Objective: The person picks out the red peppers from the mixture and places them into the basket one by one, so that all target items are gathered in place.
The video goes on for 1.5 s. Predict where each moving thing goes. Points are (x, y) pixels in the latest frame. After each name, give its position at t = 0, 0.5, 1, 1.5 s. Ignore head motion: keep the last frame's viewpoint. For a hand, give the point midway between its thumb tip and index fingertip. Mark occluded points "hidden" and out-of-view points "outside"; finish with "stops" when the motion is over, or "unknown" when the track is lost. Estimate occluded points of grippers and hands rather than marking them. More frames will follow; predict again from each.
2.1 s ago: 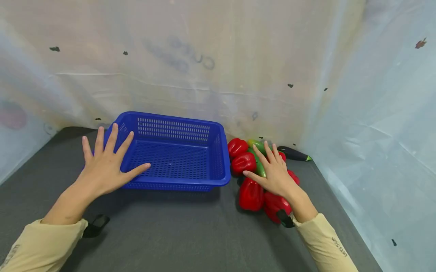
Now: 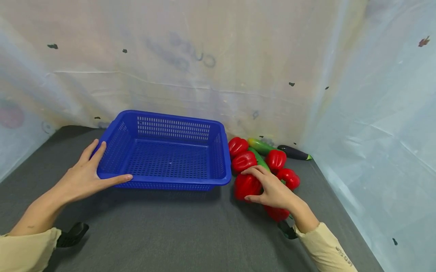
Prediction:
red bell pepper: (249, 187) (248, 170) (247, 163) (243, 152)
right hand: (241, 187) (244, 175) (244, 166) (238, 155)

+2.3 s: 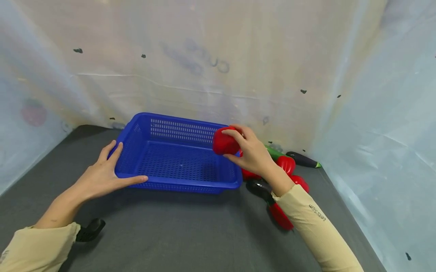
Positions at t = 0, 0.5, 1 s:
red bell pepper: (228, 141) (218, 132) (204, 123)
right hand: (221, 144) (211, 136) (199, 124)

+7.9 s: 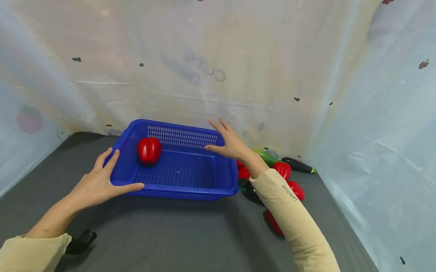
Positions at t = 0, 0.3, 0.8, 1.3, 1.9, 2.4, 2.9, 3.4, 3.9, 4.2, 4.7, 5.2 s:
red bell pepper: (241, 161) (241, 161) (241, 161) (241, 161) (241, 161) (241, 161) (241, 157) (241, 156) (245, 150) (247, 146) (244, 135) (229, 126)

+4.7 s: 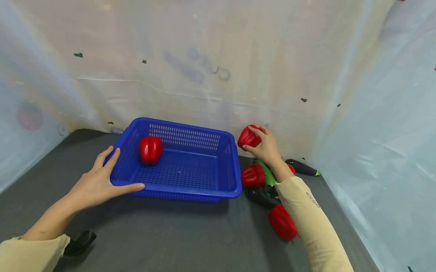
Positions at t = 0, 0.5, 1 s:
red bell pepper: (250, 138) (235, 127) (217, 124)
right hand: (244, 137) (229, 127) (210, 125)

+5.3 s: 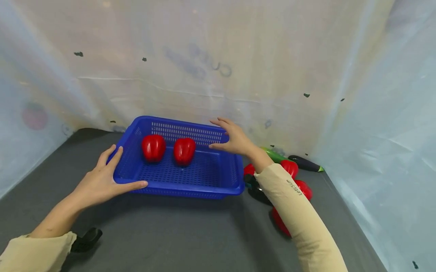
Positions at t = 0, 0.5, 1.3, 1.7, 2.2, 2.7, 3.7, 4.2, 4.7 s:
red bell pepper: (253, 172) (253, 172) (253, 172) (253, 172) (254, 173) (254, 170) (257, 157) (257, 149) (253, 140)
right hand: (207, 133) (220, 136) (244, 145) (249, 156) (249, 167) (246, 169) (250, 159) (252, 150) (248, 141)

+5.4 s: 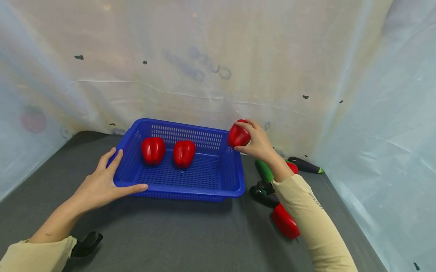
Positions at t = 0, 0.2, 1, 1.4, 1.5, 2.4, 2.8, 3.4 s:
red bell pepper: (240, 134) (234, 134) (213, 139) (209, 145) (208, 148) (206, 154) (203, 154) (203, 155)
right hand: (233, 136) (227, 135) (206, 139) (202, 144) (202, 147) (201, 154) (197, 153) (197, 153)

